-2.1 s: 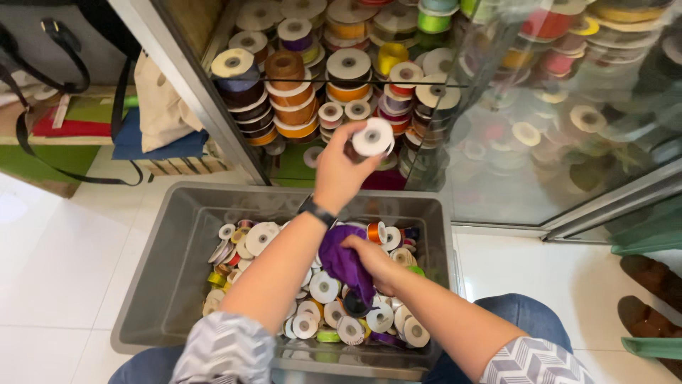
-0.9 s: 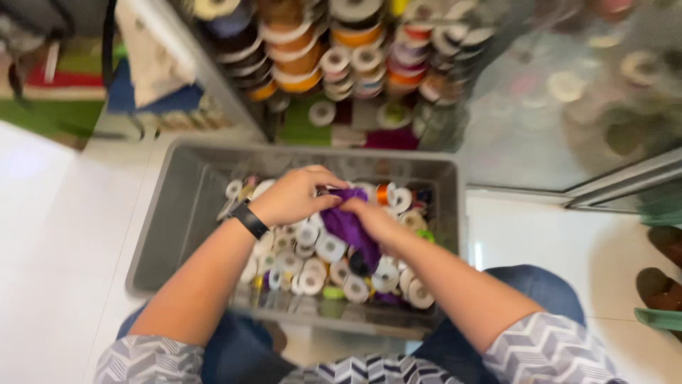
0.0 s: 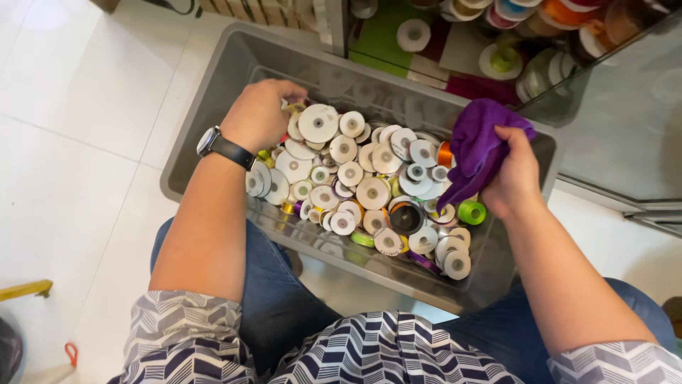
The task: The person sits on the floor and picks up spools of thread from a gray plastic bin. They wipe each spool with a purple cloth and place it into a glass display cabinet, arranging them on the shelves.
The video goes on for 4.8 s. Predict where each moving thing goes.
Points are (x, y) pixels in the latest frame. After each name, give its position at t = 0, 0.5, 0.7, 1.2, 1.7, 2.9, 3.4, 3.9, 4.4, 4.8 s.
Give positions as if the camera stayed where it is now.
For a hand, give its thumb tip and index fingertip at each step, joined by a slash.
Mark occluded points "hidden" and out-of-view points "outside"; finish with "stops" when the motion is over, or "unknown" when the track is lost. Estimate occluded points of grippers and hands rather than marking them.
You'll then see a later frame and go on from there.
purple cloth: (477, 147) (479, 148) (504, 137) (547, 123) (522, 129) (433, 192) (413, 207) (418, 226) (418, 226) (425, 236)
small spool with teal center: hidden hidden hidden hidden hidden (445, 141) (401, 105) outside outside hidden
left hand: (285, 112)/(303, 98) (282, 109)/(291, 93) (283, 109)/(293, 94) (346, 157)/(371, 148) (404, 186)/(416, 177) (442, 165)/(446, 121) (413, 123)/(403, 94) outside outside (288, 108)/(280, 111)
right hand: (496, 127)/(487, 135) (497, 127)/(487, 137) (523, 118)/(510, 123) (574, 106)/(559, 107) (540, 111)/(527, 116) (441, 172)/(433, 159) (422, 214)/(412, 196) (422, 229)/(415, 220) (424, 229)/(414, 220) (424, 238)/(422, 230)

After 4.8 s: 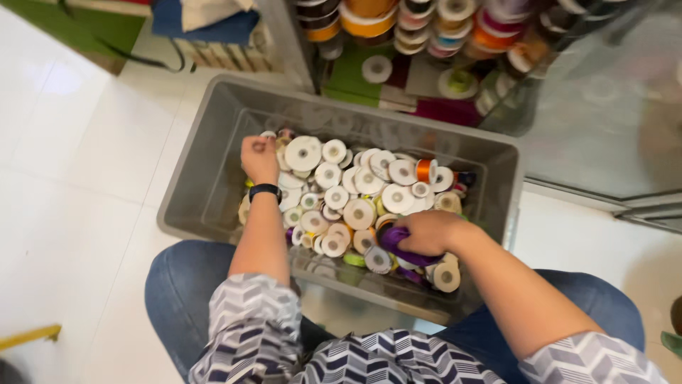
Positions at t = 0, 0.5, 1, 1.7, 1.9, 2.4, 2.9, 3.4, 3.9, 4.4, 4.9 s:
purple cloth: (403, 243) (401, 244) (405, 246) (410, 245) (409, 246) (410, 246) (412, 247) (416, 250) (419, 257) (398, 236) (405, 204)
thin pale ribbon spool: hidden (258, 153) (258, 153) (263, 156) (269, 154) (267, 145) (276, 140) (278, 139) (386, 186) (403, 188) (362, 154)
left hand: (274, 136)/(267, 140) (297, 188)/(299, 183) (272, 182)/(263, 179) (279, 157)/(260, 168) (288, 168)/(265, 163) (273, 155)/(257, 151) (274, 131)/(275, 146) (291, 144)/(280, 143) (389, 195)/(384, 178) (397, 225)/(413, 174) (369, 176)/(366, 138)
right hand: (400, 244)/(401, 238) (400, 243)/(399, 237) (405, 239)/(406, 237) (410, 241)/(411, 240) (412, 241)/(411, 238) (413, 242)/(413, 239) (415, 244)/(415, 243) (416, 248)/(417, 245) (417, 255)/(414, 247) (400, 192)/(387, 189) (415, 194)/(403, 180)

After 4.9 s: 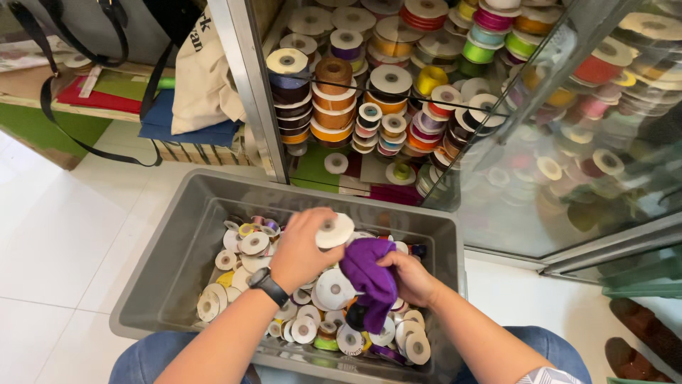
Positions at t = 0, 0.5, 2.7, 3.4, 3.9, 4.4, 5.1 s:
purple cloth: (371, 275) (367, 266) (379, 314) (393, 295) (388, 302) (402, 289) (400, 290)
thin pale ribbon spool: (334, 231) (341, 255) hidden hidden hidden hidden hidden
left hand: (341, 250)/(336, 218) (341, 269)/(353, 209) (410, 57)/(434, 31) (303, 265)/(308, 257) (304, 290)/(305, 277) (300, 285)/(301, 274) (285, 265)/(283, 265)
right hand: (379, 265)/(366, 254) (370, 280)/(355, 259) (383, 319)/(376, 317) (392, 293)/(385, 285) (388, 300)/(380, 294) (403, 287)/(399, 279) (402, 288)/(397, 275)

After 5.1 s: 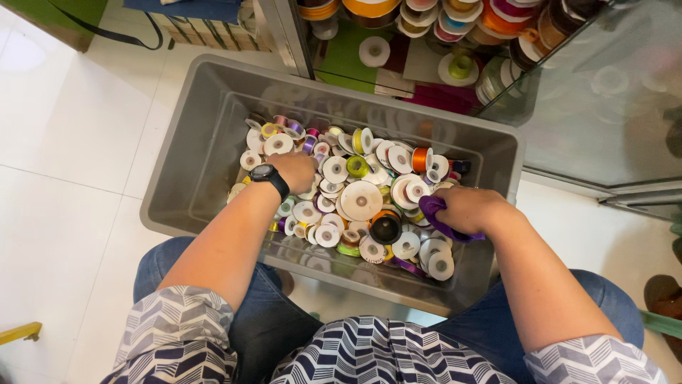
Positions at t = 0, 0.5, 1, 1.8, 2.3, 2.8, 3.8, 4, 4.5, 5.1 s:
purple cloth: (437, 213) (437, 214) (423, 218) (417, 222) (416, 222) (421, 222) (349, 141) (346, 136) (350, 143) (310, 133)
small lavender ribbon spool: hidden (327, 144) (338, 129) outside outside outside stops
small red ribbon spool: hidden hidden hidden hidden hidden hidden hidden hidden (397, 145) (458, 172)
left hand: (309, 173)/(308, 173) (333, 163)/(319, 158) (337, 127)/(330, 121) outside outside (450, 66)/(447, 50) (338, 165)/(353, 128) (334, 157)/(347, 124) (342, 158)/(351, 131) (304, 153)/(311, 118)
right hand: (440, 212)/(436, 196) (438, 216)/(433, 207) (429, 219)/(418, 209) (430, 225)/(418, 215) (430, 225)/(417, 212) (432, 223)/(420, 211) (415, 195)/(414, 172) (413, 202)/(411, 179) (386, 161)/(393, 133) (432, 193)/(456, 159)

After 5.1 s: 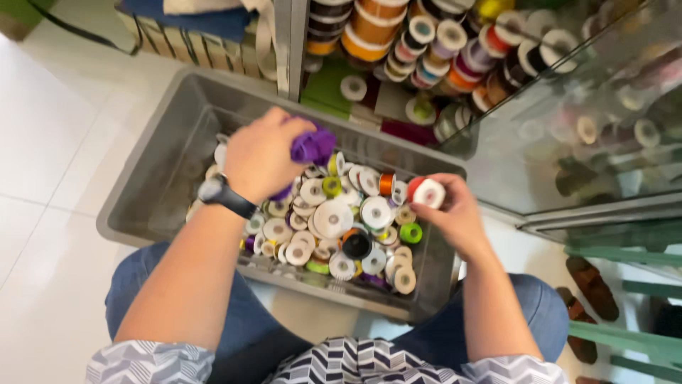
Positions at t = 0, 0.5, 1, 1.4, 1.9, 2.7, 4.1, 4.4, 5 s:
purple cloth: (311, 147) (293, 138) (241, 111) (219, 168) (255, 199) (344, 231) (278, 142) stops
small red ribbon spool: (425, 193) (399, 259) (386, 269) (334, 264) stops
wide white ribbon spool: hidden (264, 171) (264, 171) (264, 171) (259, 149) (416, 195) (458, 182) (450, 184) (446, 186)
left hand: (304, 165)/(312, 134) (289, 140)/(296, 118) (229, 121)/(225, 97) (218, 140)/(210, 131) (257, 175)/(248, 156) (365, 211)/(383, 196) (285, 114)/(287, 105) (284, 115)/(287, 108) (284, 121)/(290, 111)
right hand: (410, 208)/(429, 180) (401, 274)/(386, 247) (391, 281)/(372, 254) (376, 273)/(369, 239) (370, 262)/(367, 235) (409, 191)/(393, 176) (452, 185)/(474, 174) (446, 186)/(468, 174) (442, 187)/(464, 173)

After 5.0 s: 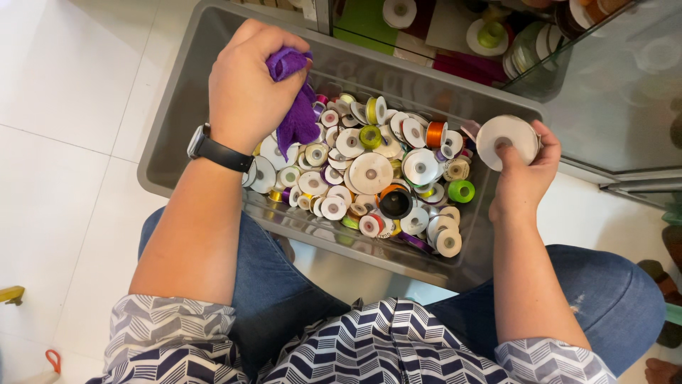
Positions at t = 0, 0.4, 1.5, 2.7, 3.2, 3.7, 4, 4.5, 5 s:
purple cloth: (294, 96) (292, 95) (291, 102) (366, 129) (331, 81) (326, 71) (330, 66) (334, 74) (335, 74)
wide white ribbon spool: (507, 143) (504, 142) (340, 197) stops
dark purple ribbon spool: (420, 166) (420, 166) (415, 168) (438, 112) (374, 106) outside outside outside outside
left hand: (300, 67)/(307, 53) (296, 68)/(304, 54) (292, 74)/(301, 58) (366, 145)/(373, 114) (320, 68)/(329, 54) (319, 79)/(327, 60) (320, 80)/(327, 64) (323, 82)/(333, 69) (323, 85)/(332, 71)
right hand: (503, 144)/(536, 126) (502, 145)/(534, 125) (408, 170)/(435, 162) (440, 122)/(458, 111) (390, 120)/(406, 97) outside outside outside outside

